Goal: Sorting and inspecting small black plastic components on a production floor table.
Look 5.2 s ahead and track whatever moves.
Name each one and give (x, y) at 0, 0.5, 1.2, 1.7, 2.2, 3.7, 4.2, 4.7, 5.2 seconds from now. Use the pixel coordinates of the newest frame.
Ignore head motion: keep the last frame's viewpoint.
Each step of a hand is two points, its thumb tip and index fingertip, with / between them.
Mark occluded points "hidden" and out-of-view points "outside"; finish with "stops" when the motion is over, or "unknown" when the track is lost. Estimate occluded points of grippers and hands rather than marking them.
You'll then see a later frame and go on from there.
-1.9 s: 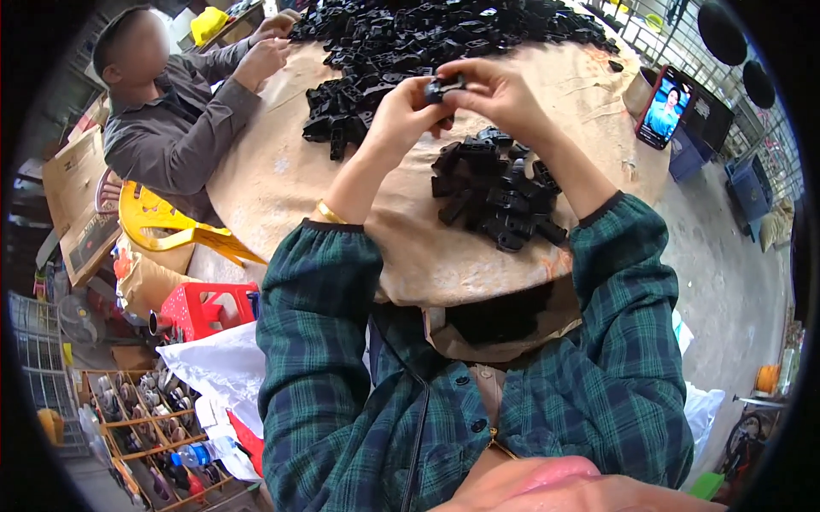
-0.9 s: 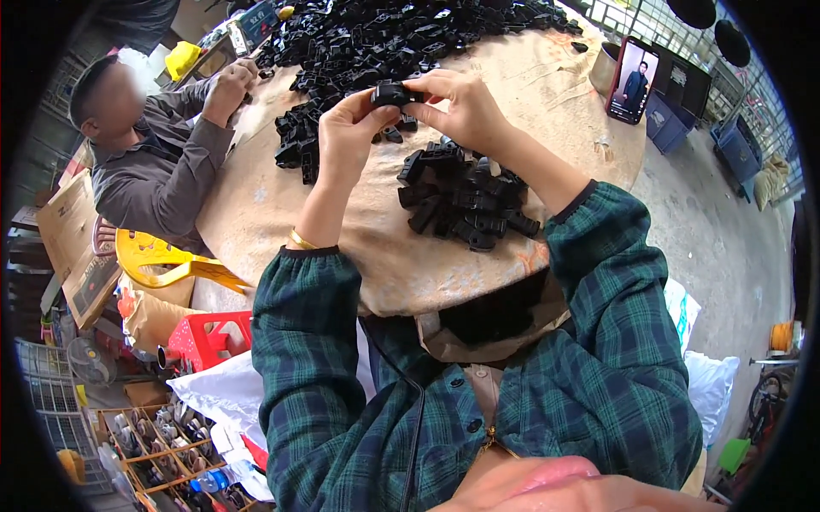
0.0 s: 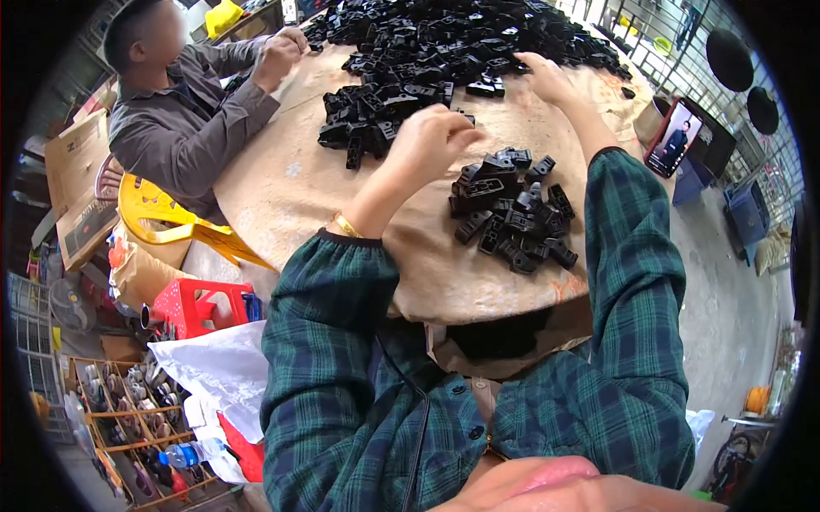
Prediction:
small black plastic piece: hidden (464, 127) (461, 120) (454, 103) (452, 108) hidden hidden hidden hidden
black plastic clip body: hidden hidden hidden (487, 95) (458, 107) (453, 105) hidden hidden hidden
small black plastic piece: hidden hidden hidden hidden hidden hidden hidden (470, 130) (470, 114)
black plastic clip body: hidden hidden hidden hidden hidden hidden (517, 62) (530, 72) (502, 116)
left hand: (473, 141)/(469, 130) (447, 141)/(454, 126) (464, 124)/(451, 110) (459, 114)/(451, 93) (463, 126)/(454, 95) (463, 120)/(459, 105) (469, 144)/(491, 124) (464, 132)/(475, 120) (486, 130)/(485, 115)
right hand: (525, 72)/(517, 54) (511, 87)/(495, 78) (516, 102)/(509, 88) (496, 98)/(493, 85) (466, 124)/(471, 114) (502, 79)/(501, 63) (524, 69)/(520, 49) (536, 73)/(529, 63) (508, 116)/(499, 115)

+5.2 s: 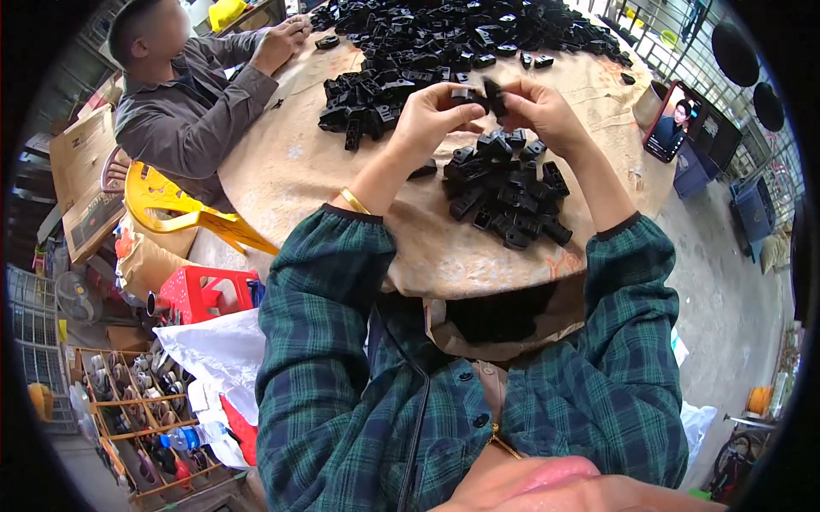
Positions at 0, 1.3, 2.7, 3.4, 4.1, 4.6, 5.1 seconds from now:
black plastic clip: hidden hidden (434, 66) (463, 86) (466, 86) (458, 86) hidden
left hand: (478, 111)/(478, 97) (480, 122)/(481, 98) (440, 120)/(428, 109) (451, 88)/(451, 78) (468, 95)/(466, 84) (464, 94)/(462, 80) (465, 127)/(457, 115)
right hand: (501, 98)/(492, 97) (495, 108)/(487, 100) (446, 67)/(438, 60) (479, 90)/(468, 90) (484, 91)/(480, 85) (518, 80)/(515, 58) (473, 117)/(468, 101)

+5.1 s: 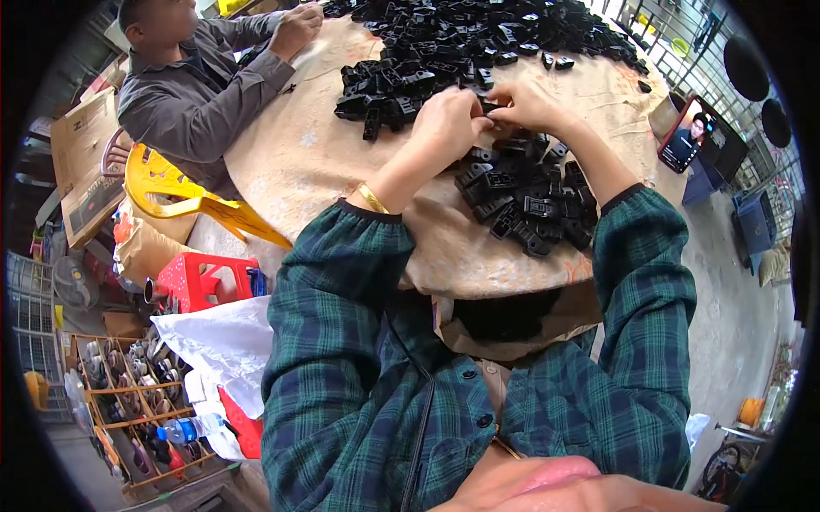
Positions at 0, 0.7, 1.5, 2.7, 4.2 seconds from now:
black plastic clip body: hidden (467, 67) (513, 66) (496, 79) hidden
left hand: (489, 124)/(480, 111) (478, 114)/(478, 113) (497, 94)/(490, 70) (490, 92)/(485, 74) (390, 87)/(377, 80)
right hand: (495, 114)/(490, 97) (467, 76)/(467, 57) (534, 64)/(515, 42) (506, 102)/(504, 81) (501, 116)/(494, 101)

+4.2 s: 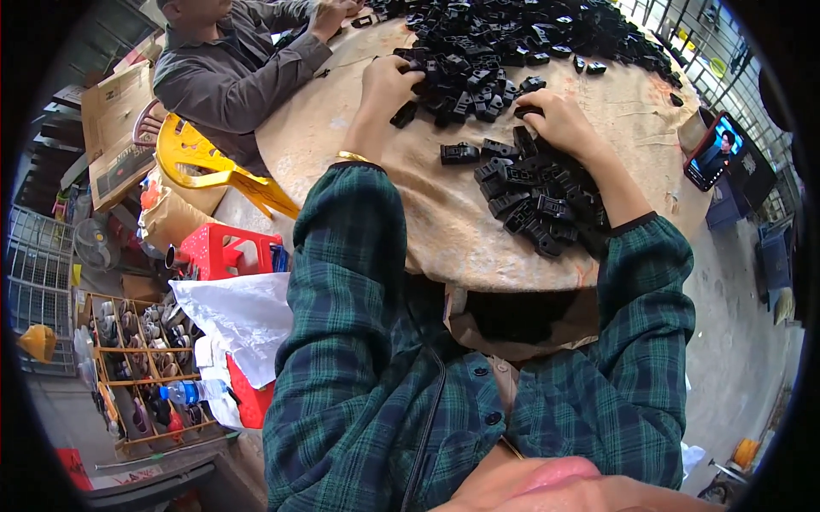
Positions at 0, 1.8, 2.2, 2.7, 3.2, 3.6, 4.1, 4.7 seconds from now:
black plastic clip: (527, 110) (521, 73) (523, 86) (520, 90) (539, 89) (550, 109) hidden hidden
heap of assembled black clips: (541, 195) (541, 195) (541, 195) (541, 195) (541, 195) (541, 195) (539, 198) (574, 274)
left hand: (420, 78)/(408, 70) (505, 55)/(515, 57) (502, 67)/(524, 81) (508, 71)/(523, 89) (544, 98)/(544, 82) (551, 116)/(554, 101) (520, 203)/(502, 135) (570, 303)/(601, 253)
right hand: (528, 114)/(522, 99) (534, 86)/(532, 65) (549, 89)/(540, 71) (545, 98)/(535, 80) (545, 110)/(535, 84) (559, 126)/(550, 115) (567, 191)/(563, 157) (587, 285)/(603, 243)

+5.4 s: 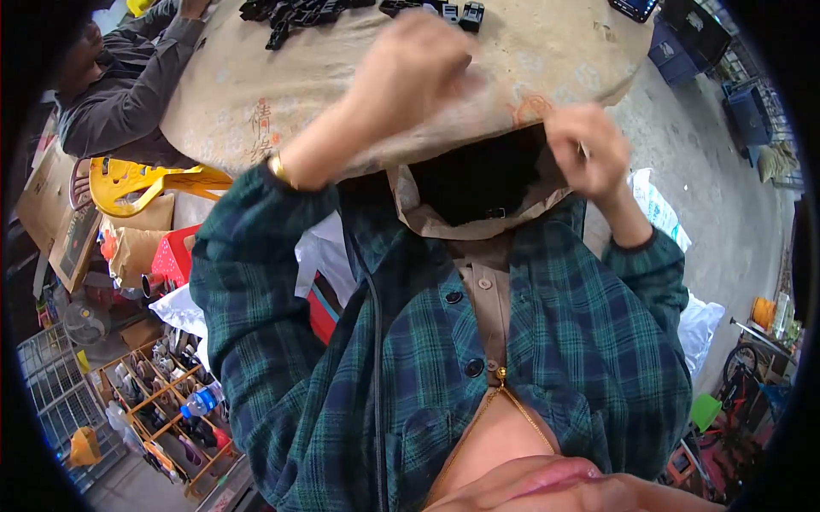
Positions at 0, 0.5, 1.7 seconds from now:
handful of black plastic clips: (448, 13) (475, 82) hidden
left hand: (469, 82)/(464, 49) (493, 71)/(502, 37) (420, 189)/(414, 192)
right hand: (547, 130)/(548, 116) (459, 74)/(453, 19) (563, 141)/(562, 141)

